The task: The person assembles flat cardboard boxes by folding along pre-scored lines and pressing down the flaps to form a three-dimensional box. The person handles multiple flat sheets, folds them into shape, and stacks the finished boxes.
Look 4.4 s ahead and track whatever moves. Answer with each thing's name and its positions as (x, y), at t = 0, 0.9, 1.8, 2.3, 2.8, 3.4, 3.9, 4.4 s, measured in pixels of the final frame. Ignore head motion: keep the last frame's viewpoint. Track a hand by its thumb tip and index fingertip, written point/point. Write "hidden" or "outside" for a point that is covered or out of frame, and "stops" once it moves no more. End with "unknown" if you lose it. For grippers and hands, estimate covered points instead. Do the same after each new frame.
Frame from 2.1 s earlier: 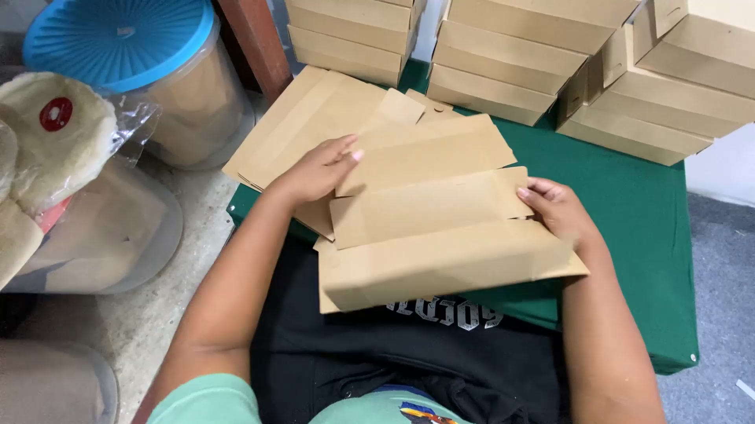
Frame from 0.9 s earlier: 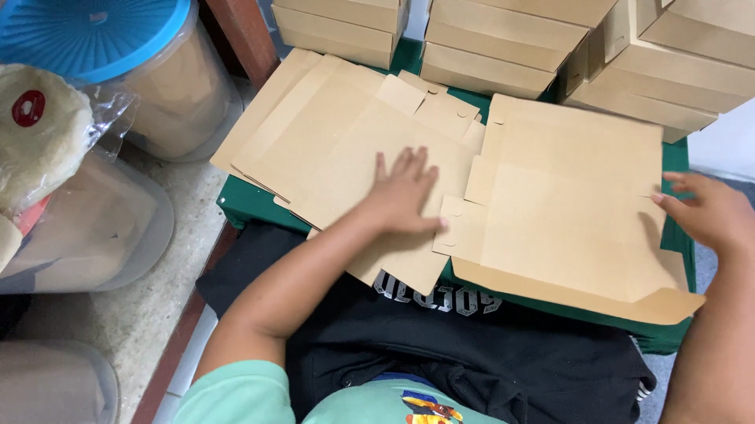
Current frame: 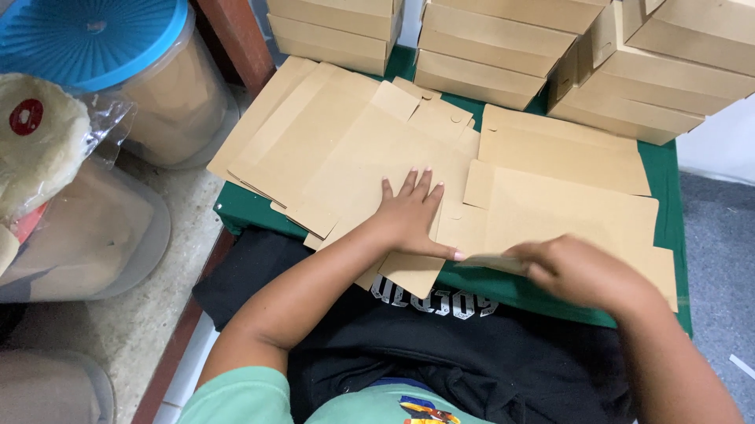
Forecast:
flat brown cardboard box blank: (564, 212) (605, 181) (598, 185) (594, 182) (602, 182) (597, 213) stops
left hand: (461, 261)/(441, 183) (424, 229)/(433, 227) (386, 188)/(403, 154) (411, 221)/(428, 223) (451, 222)/(421, 178) (450, 210)/(428, 187) (434, 204)/(417, 181) (449, 220)/(422, 181)
right hand: (535, 270)/(509, 262) (612, 128)/(618, 145) (597, 138)/(601, 152) (593, 139)/(596, 152) (578, 165)/(593, 188) (470, 158)/(463, 167) (437, 157)/(439, 154) (440, 156)/(444, 146)

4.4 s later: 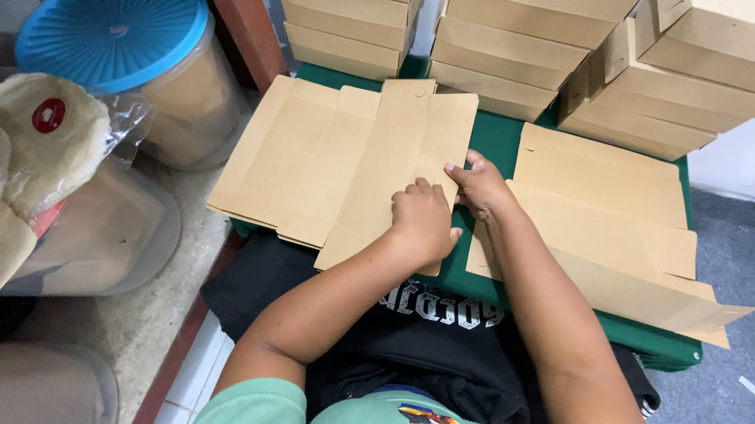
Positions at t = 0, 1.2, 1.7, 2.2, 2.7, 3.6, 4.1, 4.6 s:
flat brown cardboard box blank: (599, 226) (599, 226) (619, 248) (580, 238) (462, 211) (465, 206) (472, 194) (487, 142)
stack of flat cardboard box blanks: (344, 167) (326, 178) (318, 181) stops
left hand: (456, 232)/(430, 192) (423, 253)/(403, 230) (516, 208)/(497, 198) (508, 193)/(512, 189) (393, 181)/(386, 139) (405, 144)/(385, 114) (398, 137)/(406, 116) (454, 163)/(465, 145)
right hand: (448, 167)/(452, 158) (477, 131)/(485, 116) (550, 203)/(572, 179) (566, 197)/(580, 165) (485, 203)/(492, 165) (459, 334)/(438, 241) (473, 287)/(454, 278) (477, 187)/(477, 184)

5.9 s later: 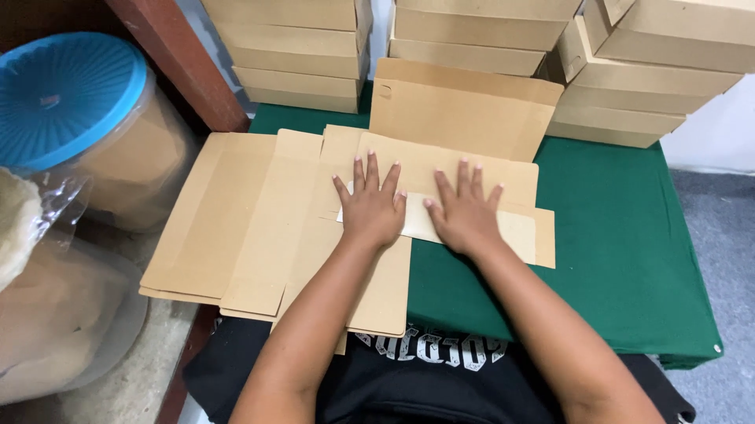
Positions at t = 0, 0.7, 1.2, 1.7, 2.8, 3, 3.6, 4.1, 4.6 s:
left hand: (402, 191)/(396, 167) (403, 191)/(396, 167) (402, 192)/(396, 169) (400, 191)/(395, 168) (402, 191)/(397, 167) (400, 190)/(396, 168) (406, 206)/(394, 179) (419, 220)/(425, 191) (387, 209)/(386, 184)
right hand: (427, 200)/(437, 173) (417, 202)/(427, 174) (417, 202)/(426, 175) (473, 192)/(489, 172) (410, 208)/(412, 182) (461, 198)/(462, 176) (425, 216)/(428, 187) (420, 221)/(424, 189) (459, 200)/(474, 172)

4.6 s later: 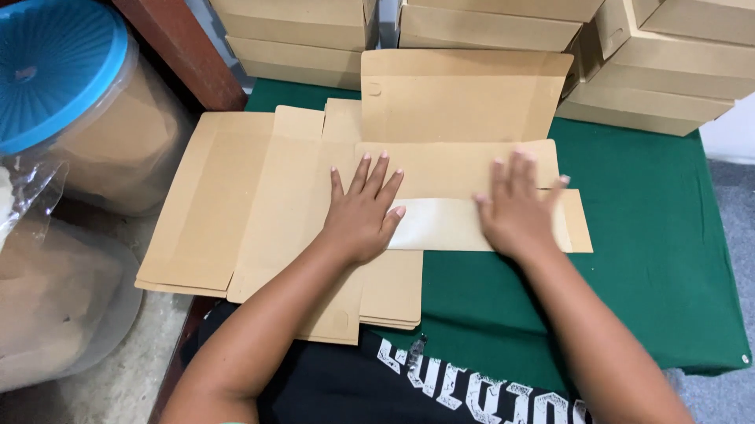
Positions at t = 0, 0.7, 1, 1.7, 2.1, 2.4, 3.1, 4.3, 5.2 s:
flat brown cardboard box blank: (458, 163) (457, 160) (461, 160) (454, 159) (456, 160) (456, 160) (457, 160) (466, 182) (461, 182)
left hand: (401, 206)/(400, 175) (383, 199)/(382, 170) (378, 200)/(382, 170) (382, 197)/(380, 169) (386, 199)/(382, 170) (384, 199)/(381, 170) (384, 200)/(381, 171) (406, 218)/(400, 215) (425, 177)/(421, 159)
right hand: (479, 195)/(497, 163) (493, 194)/(517, 159) (383, 195)/(389, 156) (457, 195)/(479, 156) (474, 182)/(489, 146) (526, 185)/(549, 148) (506, 176)/(525, 141) (514, 213)/(519, 219) (494, 183)/(508, 180)

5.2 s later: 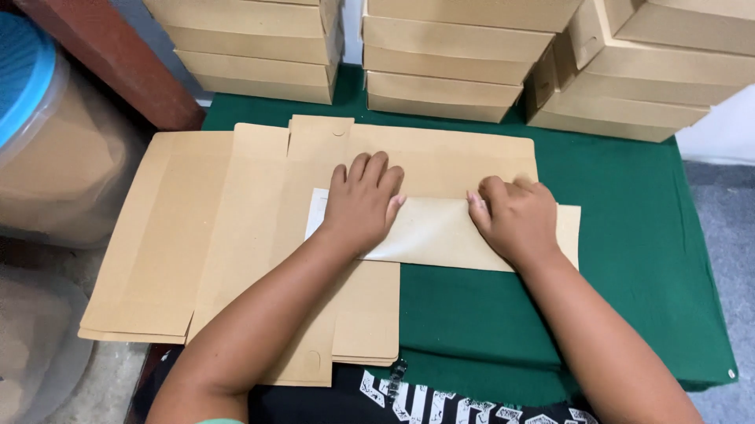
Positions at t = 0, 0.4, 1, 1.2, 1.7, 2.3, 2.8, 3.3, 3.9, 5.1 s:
left hand: (401, 197)/(396, 177) (406, 196)/(405, 167) (390, 194)/(384, 163) (396, 198)/(385, 164) (393, 196)/(386, 165) (399, 198)/(388, 167) (418, 224)/(407, 179) (397, 234)/(395, 196) (362, 219)/(355, 185) (365, 220)/(356, 184)
right hand: (473, 199)/(488, 196) (435, 200)/(447, 167) (524, 191)/(547, 168) (499, 191)/(532, 165) (479, 209)/(500, 176) (381, 261)/(405, 204) (510, 215)/(530, 181) (509, 213)/(530, 183) (377, 228)/(405, 179) (395, 223)/(413, 180)

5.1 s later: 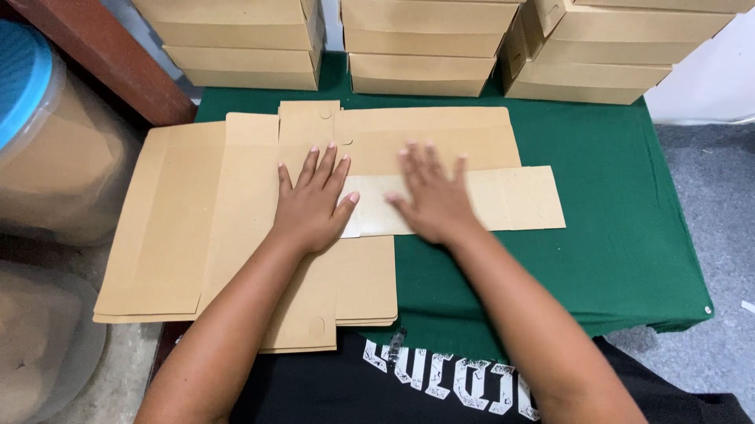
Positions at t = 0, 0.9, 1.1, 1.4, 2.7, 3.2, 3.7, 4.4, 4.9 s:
flat brown cardboard box blank: (431, 173) (428, 171) (427, 171) (427, 170) (429, 172) (434, 172) (431, 171) (436, 199) (445, 213)
left hand: (357, 193)/(347, 161) (356, 193)/(346, 162) (356, 192)/(346, 161) (355, 194)/(344, 162) (440, 219)/(423, 170) (365, 193)/(345, 157) (422, 202)/(417, 169) (404, 272)/(391, 197) (394, 265)/(397, 214)
right hand: (386, 195)/(401, 154) (379, 216)/(389, 171) (483, 188)/(496, 151) (471, 190)/(496, 152) (428, 212)/(435, 169) (492, 185)/(511, 153) (450, 184)/(465, 154) (466, 200)/(475, 195) (480, 169)/(493, 148)

